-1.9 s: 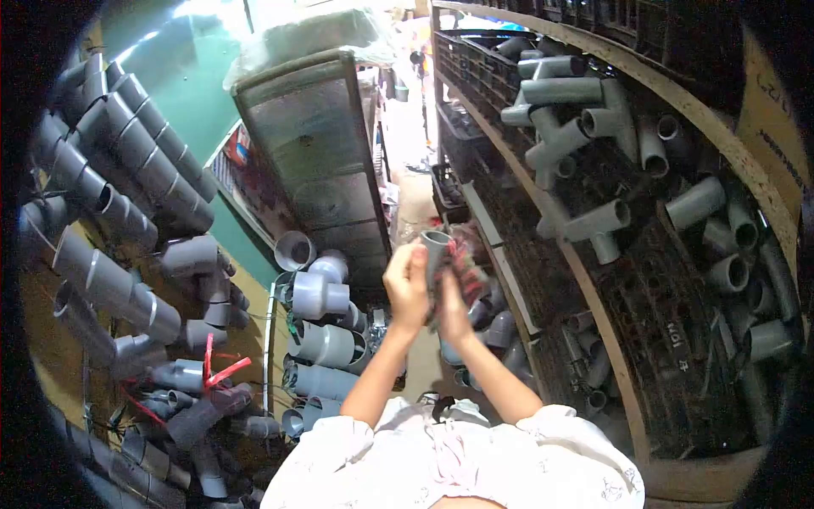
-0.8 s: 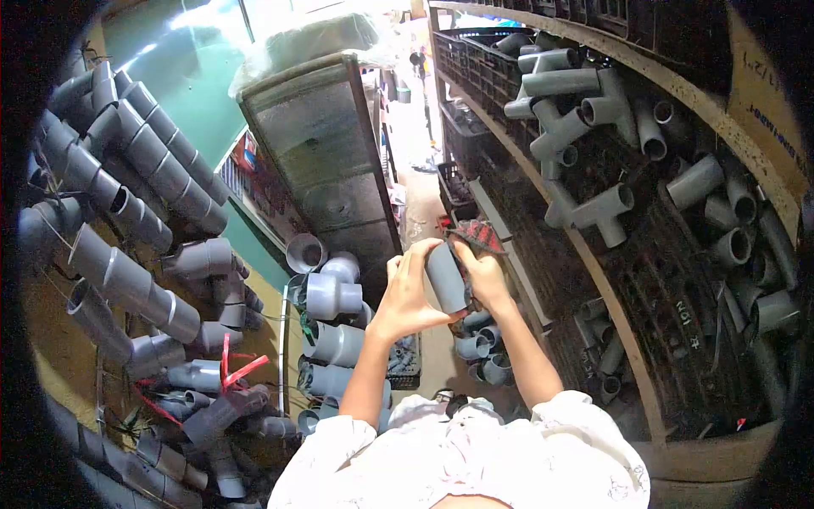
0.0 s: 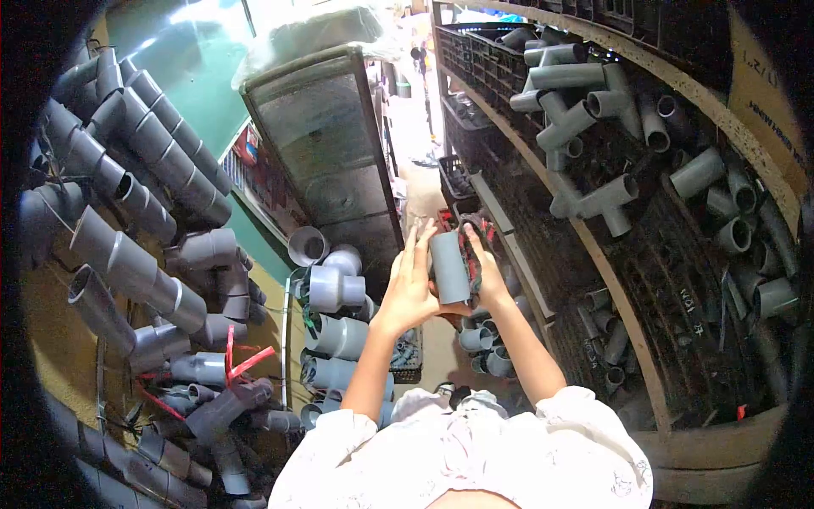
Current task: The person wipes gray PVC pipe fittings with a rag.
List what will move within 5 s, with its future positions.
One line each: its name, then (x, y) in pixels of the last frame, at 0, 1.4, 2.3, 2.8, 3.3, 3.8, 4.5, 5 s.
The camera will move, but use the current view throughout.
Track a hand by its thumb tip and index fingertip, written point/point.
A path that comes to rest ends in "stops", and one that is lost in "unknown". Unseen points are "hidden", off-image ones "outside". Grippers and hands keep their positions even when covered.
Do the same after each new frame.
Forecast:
gray PVC tee fitting: (449, 267) (444, 268) (463, 281) (463, 290) (468, 279) (468, 279) (471, 276) (467, 255)
red and green patterned rag: (476, 255) (493, 282) (489, 275) (497, 305) (487, 266) (483, 315) (486, 309) (474, 303)
left hand: (465, 314)/(430, 224) (477, 322)/(449, 237) (457, 305)/(462, 248) (462, 318)/(464, 253) (480, 316)/(461, 245) (473, 316)/(461, 256) (475, 315)/(461, 245) (457, 294)/(457, 225)
right hand: (463, 235)/(445, 245) (470, 290)/(473, 273) (480, 290)/(485, 280) (475, 271)/(473, 282) (476, 273)/(471, 271) (472, 284)/(460, 282) (471, 296)/(469, 291) (470, 268)/(455, 267)

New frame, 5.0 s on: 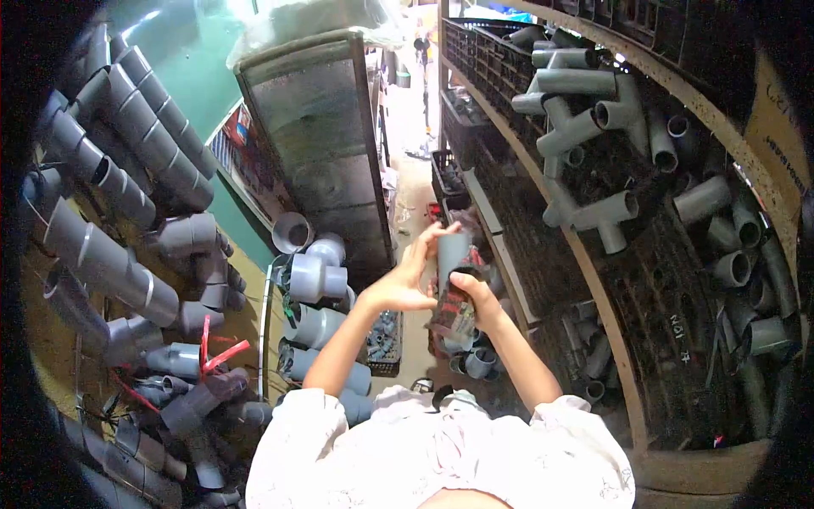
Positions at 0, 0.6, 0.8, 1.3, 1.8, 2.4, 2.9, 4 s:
gray PVC tee fitting: (453, 260) (451, 255) (452, 236) (442, 220) (432, 193) (424, 189) (426, 187) (451, 192)
red and green patterned rag: (457, 309) (468, 255) (456, 271) (450, 227) (438, 246) (444, 203) (450, 203) (455, 239)
left hand: (440, 299)/(445, 228) (442, 308)/(459, 245) (442, 276)/(452, 207) (436, 251)/(443, 184) (427, 234)/(425, 165) (428, 227)/(427, 154) (440, 218)/(435, 151) (439, 242)/(442, 159)
right hand: (455, 273)/(440, 271) (475, 225)/(458, 225) (460, 243)/(452, 234) (446, 207)/(437, 203) (432, 198)/(422, 202) (437, 161)/(422, 173) (444, 165)/(432, 176) (465, 182)/(437, 187)

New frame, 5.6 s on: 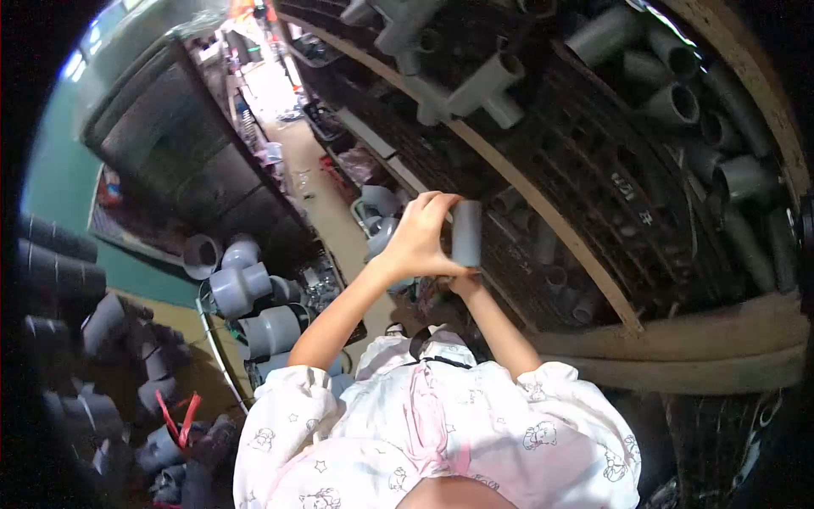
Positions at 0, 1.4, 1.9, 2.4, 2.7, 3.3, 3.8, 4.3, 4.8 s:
gray PVC tee fitting: hidden hidden hidden (304, 219) (269, 226) (275, 255) (251, 213) (267, 222) (267, 266)
red and green patterned rag: hidden hidden (485, 279) (397, 201) (276, 189) (275, 162) (321, 246) (338, 211) (269, 219)
left hand: (464, 262)/(458, 196) (459, 124)/(447, 118) (443, 109)/(434, 98) (288, 190)/(299, 181) (238, 180)/(266, 168) (216, 188)/(249, 163) (210, 187)/(242, 153) (228, 178)/(251, 160) (240, 215)/(262, 209)
right hand: (441, 249)/(435, 234) (481, 273)/(475, 278) (479, 275)/(472, 282) (407, 181)/(380, 177) (275, 201)/(275, 185) (266, 210)/(261, 181) (300, 252)/(299, 218) (309, 177)/(288, 176) (257, 251)/(250, 228)

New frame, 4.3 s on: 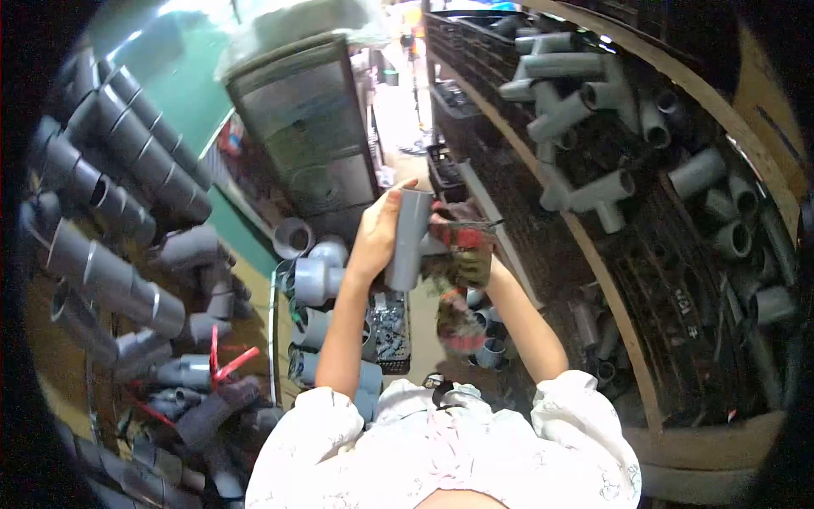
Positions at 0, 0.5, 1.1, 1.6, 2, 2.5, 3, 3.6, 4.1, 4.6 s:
gray PVC tee fitting: (408, 239) (385, 273) (388, 224) (421, 233) (417, 235) (410, 247) (402, 260) (412, 260) (413, 268) (423, 262)
red and green patterned rag: (463, 255) (411, 238) (426, 232) (442, 262) (447, 241) (443, 222) (443, 266) (434, 267) (441, 265) (447, 262)
left hand: (394, 192)/(409, 184) (382, 224)/(397, 226) (397, 221)/(379, 192) (426, 236)/(412, 200) (405, 219)/(410, 209) (394, 222)/(425, 226) (389, 230)/(418, 231) (403, 238)/(430, 235) (399, 239)/(427, 242) (399, 245)/(425, 246)
right hand: (452, 218)/(432, 210) (389, 258)/(392, 238) (409, 239)/(423, 241) (424, 228)/(409, 229) (448, 219)/(440, 213) (424, 236)/(422, 231) (427, 273)/(427, 264) (416, 286)/(423, 275) (428, 281)/(445, 279) (434, 267)/(453, 271)

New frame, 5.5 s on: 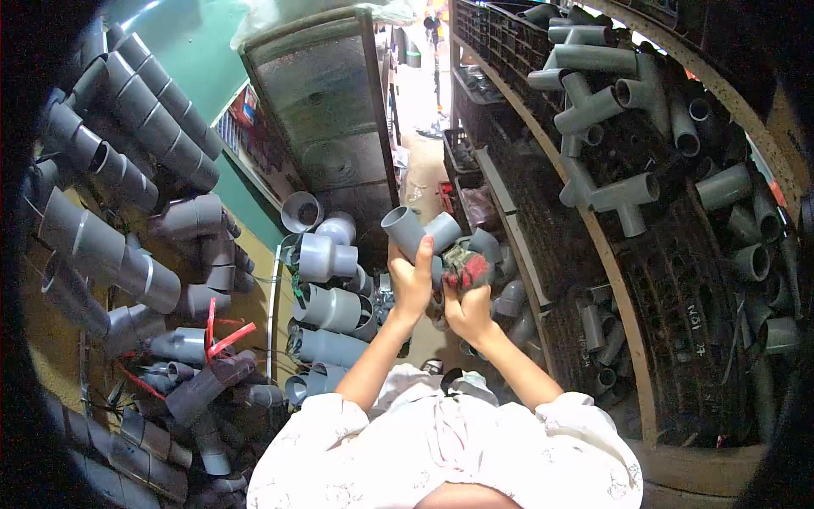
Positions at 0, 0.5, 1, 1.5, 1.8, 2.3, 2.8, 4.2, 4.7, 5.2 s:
gray PVC tee fitting: (421, 242) (434, 246) (449, 255) (440, 247) (451, 257) (462, 278) (463, 279) (445, 302) (456, 277) (543, 205)
red and green patterned rag: (464, 267) (457, 294) (463, 309) (484, 256) (477, 243) (463, 228) (472, 248) (471, 252) (476, 315) (539, 369)
left hand: (428, 239)/(415, 228) (443, 249)/(429, 228) (436, 271)/(437, 234) (449, 265)/(443, 249) (453, 280)/(444, 269) (424, 248)/(436, 262) (424, 249)/(441, 267) (416, 250)/(434, 272) (410, 250)/(436, 260) (538, 197)/(536, 207)
right hand: (444, 281)/(446, 277) (476, 253)/(448, 266) (477, 252)/(454, 251) (483, 256)/(477, 260) (470, 249)/(466, 243) (492, 236)/(460, 232) (490, 242)/(473, 243) (484, 261)/(469, 254) (485, 292)/(476, 279) (568, 358)/(556, 343)

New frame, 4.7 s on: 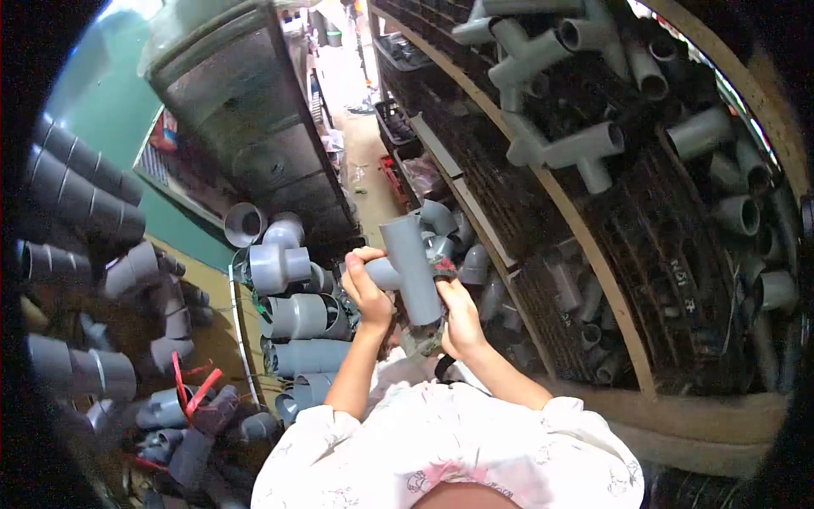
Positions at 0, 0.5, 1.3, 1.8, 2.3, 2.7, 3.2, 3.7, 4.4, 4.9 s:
gray PVC tee fitting: (407, 270) (490, 166) hidden hidden hidden hidden hidden hidden hidden hidden
red and green patterned rag: (439, 305) (518, 343) (535, 403) (544, 400) (544, 414) (557, 448) (604, 481) (599, 482) outside (647, 499)
left hand: (350, 254)/(381, 256) (483, 159)/(482, 169) (542, 205)/(541, 195) (525, 193)/(525, 180) (509, 173)/(509, 167) (572, 308)/(580, 294) (568, 397)/(565, 395) (575, 402)/(573, 403) (644, 464)/(647, 459) (632, 462)/(631, 457)
right hand: (442, 279)/(430, 266) (547, 326)/(532, 313) (568, 401)/(563, 389) (567, 400)/(564, 392) (565, 419)/(565, 409) (580, 452)/(575, 444) (619, 482)/(616, 475) (616, 485)/(614, 477) outside (644, 498)/(655, 497)

